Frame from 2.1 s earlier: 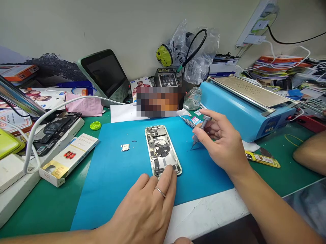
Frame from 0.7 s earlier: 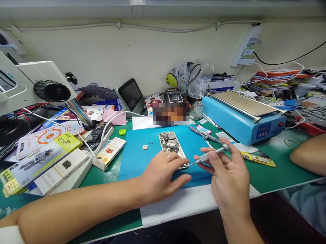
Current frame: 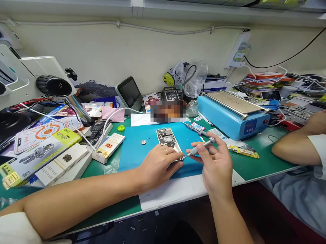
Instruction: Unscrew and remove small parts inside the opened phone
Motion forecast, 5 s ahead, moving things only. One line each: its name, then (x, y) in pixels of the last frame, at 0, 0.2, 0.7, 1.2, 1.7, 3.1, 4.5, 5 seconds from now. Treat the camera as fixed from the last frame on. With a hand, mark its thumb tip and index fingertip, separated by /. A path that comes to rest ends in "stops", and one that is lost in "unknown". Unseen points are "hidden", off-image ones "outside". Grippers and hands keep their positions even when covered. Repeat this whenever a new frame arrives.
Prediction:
grey precision screwdriver: (199, 148) (198, 149) (200, 148) (200, 148) (199, 148) (199, 148) (201, 148) (193, 133)
left hand: (182, 162)/(185, 157) (183, 162)/(184, 160) (183, 162)/(183, 162) (182, 161)/(182, 163) (183, 162)/(180, 166) (182, 162)/(180, 166) (185, 169)/(181, 156) (183, 173)/(182, 157)
right hand: (198, 142)/(206, 132) (196, 142)/(205, 132) (199, 142)/(208, 132) (199, 142)/(208, 132) (196, 143)/(205, 133) (196, 143)/(205, 132) (199, 141)/(208, 131) (188, 135)/(195, 117)

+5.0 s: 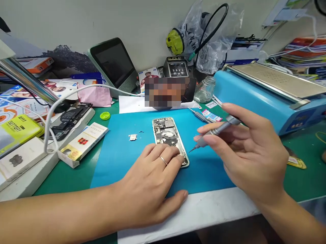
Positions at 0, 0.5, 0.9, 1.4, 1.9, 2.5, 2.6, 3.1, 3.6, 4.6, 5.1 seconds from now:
grey precision screwdriver: (214, 133) (214, 139) (207, 141) (205, 142) (201, 141) (197, 148) (197, 147) (197, 146) stops
left hand: (187, 190)/(187, 164) (189, 192)/(187, 160) (189, 188)/(187, 161) (195, 190)/(187, 160) (189, 195)/(188, 163) stops
right hand: (203, 134)/(222, 102) (201, 143)/(221, 117) (196, 147)/(210, 119) (199, 149)/(207, 123) (202, 145)/(205, 120) (198, 147)/(192, 130) stops

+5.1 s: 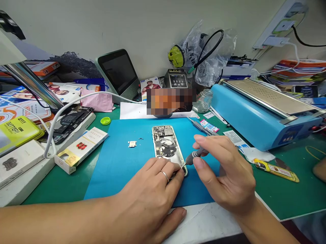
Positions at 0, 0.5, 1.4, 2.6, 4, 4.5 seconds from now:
grey precision screwdriver: (196, 155) (195, 154) (195, 153) (217, 138) (210, 138) (218, 141)
left hand: (185, 208)/(187, 177) (186, 208)/(186, 177) (186, 209)/(187, 177) (186, 209)/(186, 181) (184, 204)/(186, 181) (171, 171)/(175, 171)
right hand: (197, 156)/(192, 139) (196, 156)/(190, 139) (195, 158)/(190, 136) (207, 137)/(223, 116) (202, 138)/(214, 117) (206, 143)/(230, 118)

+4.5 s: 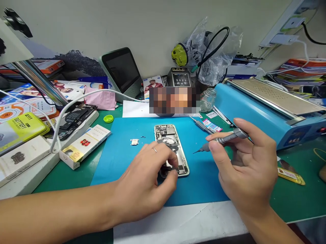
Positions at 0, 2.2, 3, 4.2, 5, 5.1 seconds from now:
grey precision screwdriver: (222, 141) (205, 122) (210, 113) (202, 122) stops
left hand: (174, 170)/(178, 169) (177, 165)/(158, 168) (177, 145)/(183, 147) (177, 145)/(182, 155) (177, 146)/(185, 155) (177, 146)/(187, 154)
right hand: (209, 143)/(235, 118) (194, 123)/(214, 98) (206, 110)/(222, 87) (202, 118)/(214, 99) (202, 120)/(215, 99) (201, 121)/(215, 99)

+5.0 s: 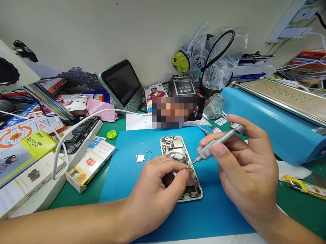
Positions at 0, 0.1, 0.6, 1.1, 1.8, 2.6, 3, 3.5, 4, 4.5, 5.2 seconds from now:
grey precision screwdriver: (216, 144) (216, 144) (214, 145) (213, 145) (218, 165) (193, 178) (190, 177) (188, 179) (186, 178) (187, 177) (188, 182)
left hand: (187, 169)/(198, 180) (187, 169)/(200, 179) (187, 170)/(201, 176) (185, 170)/(197, 170) (213, 239)/outside outside (213, 234)/(197, 242) (211, 239)/outside (210, 238)/outside (213, 239)/outside (217, 233)/(199, 240)
right hand: (214, 141)/(228, 116) (214, 142)/(228, 117) (211, 144)/(226, 116) (211, 143)/(227, 115) (205, 166)/(233, 139) (193, 180)/(188, 155) (191, 179)/(184, 156) (199, 189)/(188, 160) (204, 183)/(185, 157) (204, 180)/(182, 158) (190, 182)/(176, 170)

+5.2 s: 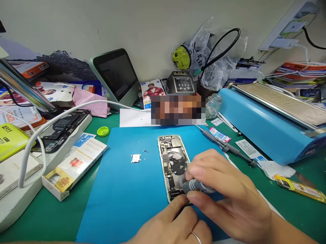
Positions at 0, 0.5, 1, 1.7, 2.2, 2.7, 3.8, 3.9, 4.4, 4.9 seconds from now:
grey precision screwdriver: (196, 186) (196, 191) (197, 187) hidden hidden (245, 150) (193, 148) (193, 148) (193, 151) (191, 149)
left hand: (220, 238)/outside (223, 237)/(204, 237) (218, 242)/(201, 233) outside/(201, 240) unknown
right hand: (195, 185)/(185, 174) (198, 190)/(188, 183) (204, 189)/(193, 174) unknown

